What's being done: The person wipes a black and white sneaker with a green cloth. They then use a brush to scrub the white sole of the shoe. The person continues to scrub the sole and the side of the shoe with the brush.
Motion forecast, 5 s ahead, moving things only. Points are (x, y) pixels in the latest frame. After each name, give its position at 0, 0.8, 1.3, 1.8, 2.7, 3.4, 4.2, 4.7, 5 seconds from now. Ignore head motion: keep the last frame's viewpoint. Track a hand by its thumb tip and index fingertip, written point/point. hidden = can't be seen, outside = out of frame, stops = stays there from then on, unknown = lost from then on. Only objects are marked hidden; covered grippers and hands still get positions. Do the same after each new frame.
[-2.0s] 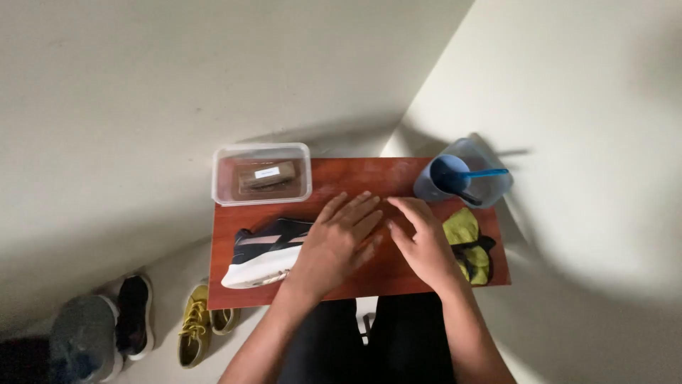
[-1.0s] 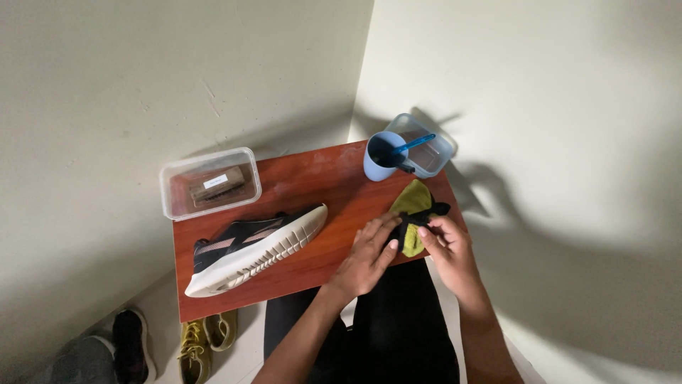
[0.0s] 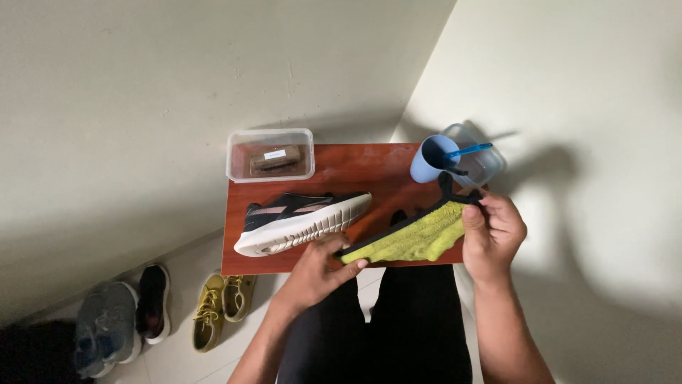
green and black cloth: (413, 234) (328, 246) (319, 248) (304, 263) (307, 234) (321, 222) (325, 221) (327, 222) (321, 221)
left hand: (364, 267)/(349, 255) (257, 258)/(239, 252) (248, 261)/(236, 256) (242, 249)/(231, 244) (276, 238)/(260, 217) (309, 212)/(297, 186) (310, 207)/(304, 185) stops
right hand: (470, 208)/(475, 205) (418, 198)/(417, 195) (411, 214)/(408, 207) (405, 204)/(404, 202) (355, 214)/(361, 189) (338, 206)/(350, 177) (360, 184)/(364, 174) (355, 215)/(355, 190) (324, 212)/(334, 183)

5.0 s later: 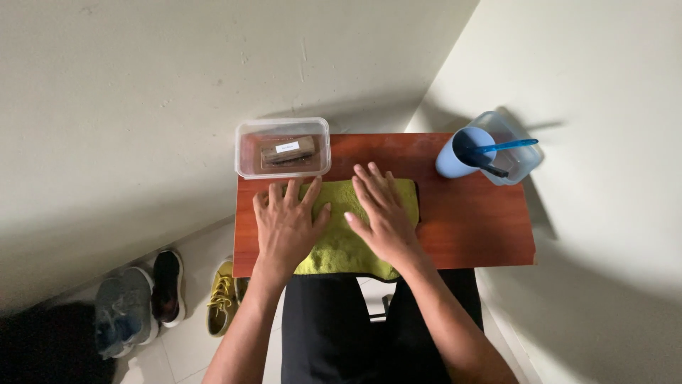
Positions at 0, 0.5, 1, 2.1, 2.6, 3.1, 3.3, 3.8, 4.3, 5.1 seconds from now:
black and white sneaker with pink stripes: hidden hidden hidden (319, 213) (277, 216) (270, 215) (316, 211) (331, 205) (333, 207) (340, 206)
green and black cloth: (341, 227) (345, 226) (349, 226) (370, 225) (363, 226) (378, 214) (379, 214) (375, 214) (385, 226) (424, 213)
left hand: (326, 208)/(318, 180) (327, 208)/(323, 184) (321, 210)/(317, 184) (411, 224)/(377, 190) (338, 194)/(335, 174) (327, 203)/(327, 180) (324, 199)/(323, 183) (325, 197)/(324, 182) (324, 196)/(323, 188) (326, 195)/(322, 194)
right hand: (342, 213)/(352, 180) (358, 208)/(365, 180) (385, 200)/(388, 175) (388, 202)/(390, 173) (387, 200)/(389, 174) (314, 233)/(318, 190) (323, 228)/(329, 193) (367, 215)/(367, 187) (405, 217)/(393, 203) (390, 244)/(410, 201)

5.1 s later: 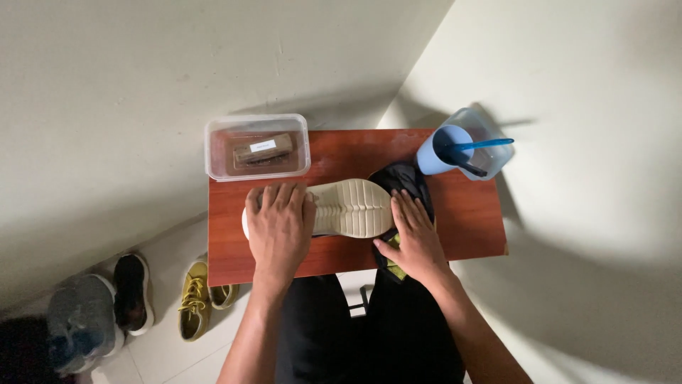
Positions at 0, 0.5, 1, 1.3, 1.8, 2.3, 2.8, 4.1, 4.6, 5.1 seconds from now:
black and white sneaker with pink stripes: (323, 209) (328, 211) (329, 211) (330, 218) (327, 239) (339, 225) (333, 228) (318, 237) stops
green and black cloth: (405, 211) (435, 218) (459, 208) stops
black toothbrush: (469, 167) (469, 167) (469, 167) (469, 167) (469, 167) (469, 167) (469, 167) (476, 184) (468, 186) (466, 193)
left hand: (308, 197)/(303, 196) (312, 201)/(302, 199) (314, 203)/(302, 203) (316, 213)/(309, 202) (311, 261)/(308, 251) (321, 251)/(316, 224) (310, 261)/(293, 215) (436, 204)/(439, 172) stops
right hand: (372, 242)/(391, 199) (426, 241)/(423, 216) (454, 226)/(451, 210) (391, 243)/(405, 197) (369, 253)/(386, 222) (379, 234)/(404, 195) (368, 244)/(389, 199) (491, 199)/(495, 196) (484, 217)/(488, 199) (477, 225)/(475, 216)

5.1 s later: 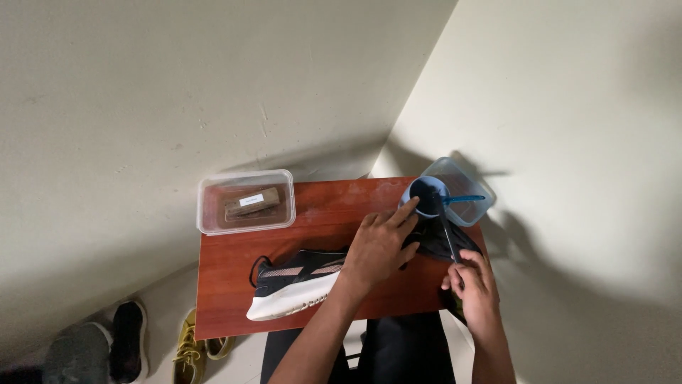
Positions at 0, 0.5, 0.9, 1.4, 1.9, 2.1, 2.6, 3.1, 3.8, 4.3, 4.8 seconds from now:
black and white sneaker with pink stripes: (304, 284) (304, 284) (304, 284) (304, 284) (323, 276) (326, 277) (340, 270) (338, 275) (339, 275) stops
black toothbrush: (449, 237) (462, 230) (456, 229) (452, 236) (419, 269) (404, 277) (358, 296) (340, 294) (333, 300) (360, 293) (370, 297)
left hand: (415, 246)/(415, 219) (415, 244)/(414, 220) (414, 244)/(412, 220) (416, 242)/(417, 216) (302, 314)/(288, 262) (297, 321)/(291, 273) (320, 323)/(301, 282) (324, 325)/(306, 289) (320, 339)/(310, 297) (318, 346)/(311, 302) (318, 346)/(312, 300)
right hand: (461, 269)/(459, 260) (466, 257)/(457, 255) (459, 253)/(451, 252) (451, 254)/(442, 253) (423, 281)/(411, 287) (414, 291)/(394, 292) (362, 308)/(368, 321) (337, 299)/(351, 289) (327, 309)/(340, 299) (345, 300)/(359, 294) (356, 305)/(370, 296)

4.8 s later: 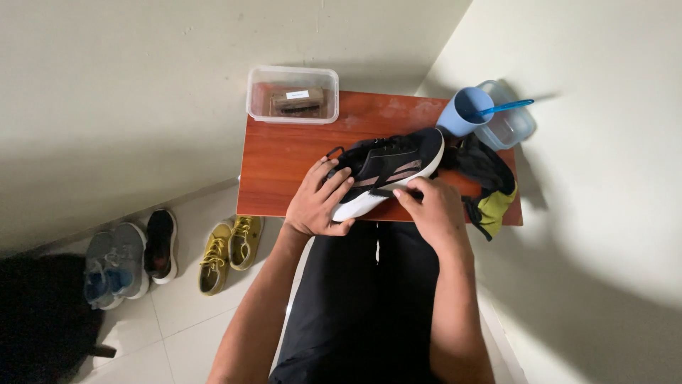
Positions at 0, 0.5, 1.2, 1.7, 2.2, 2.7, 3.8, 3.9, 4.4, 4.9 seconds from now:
black toothbrush: (405, 194) (401, 198) (378, 204) (395, 199) (410, 195) (406, 196) (390, 203) (409, 199) stops
right hand: (394, 192)/(406, 190) (383, 197)/(396, 194) (359, 206)/(369, 202) (378, 197)/(387, 194) (393, 188)/(405, 189) (388, 194)/(398, 191) (370, 199)/(380, 199) (389, 195)/(399, 192) (390, 195)/(401, 192) (399, 195)/(409, 192)

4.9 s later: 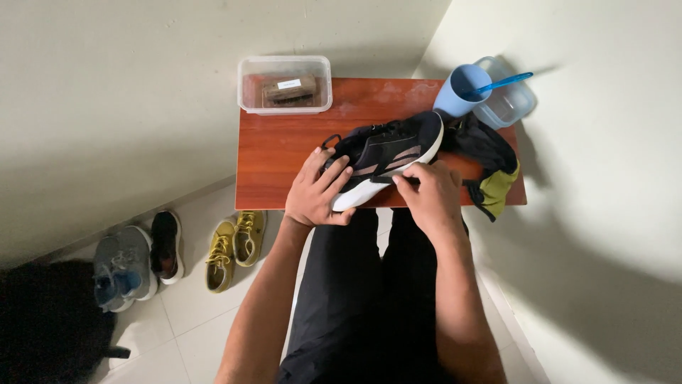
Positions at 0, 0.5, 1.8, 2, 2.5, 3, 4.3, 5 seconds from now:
black toothbrush: (411, 181) (414, 180) (397, 185) (405, 186) (398, 186) (388, 191) (406, 187) (378, 194)
left hand: (357, 208)/(355, 168) (356, 203)/(353, 163) (356, 207)/(354, 165) (356, 207)/(353, 166) (356, 205)/(353, 164) (356, 201)/(350, 158) (356, 198)/(346, 152) (355, 205)/(347, 152)
right hand: (397, 180)/(407, 177) (398, 178)/(407, 175) (377, 182)/(387, 178) (385, 183)/(395, 181) (377, 182)/(389, 179) (368, 186)/(375, 184) (385, 187)/(395, 182) (357, 198)/(368, 193)

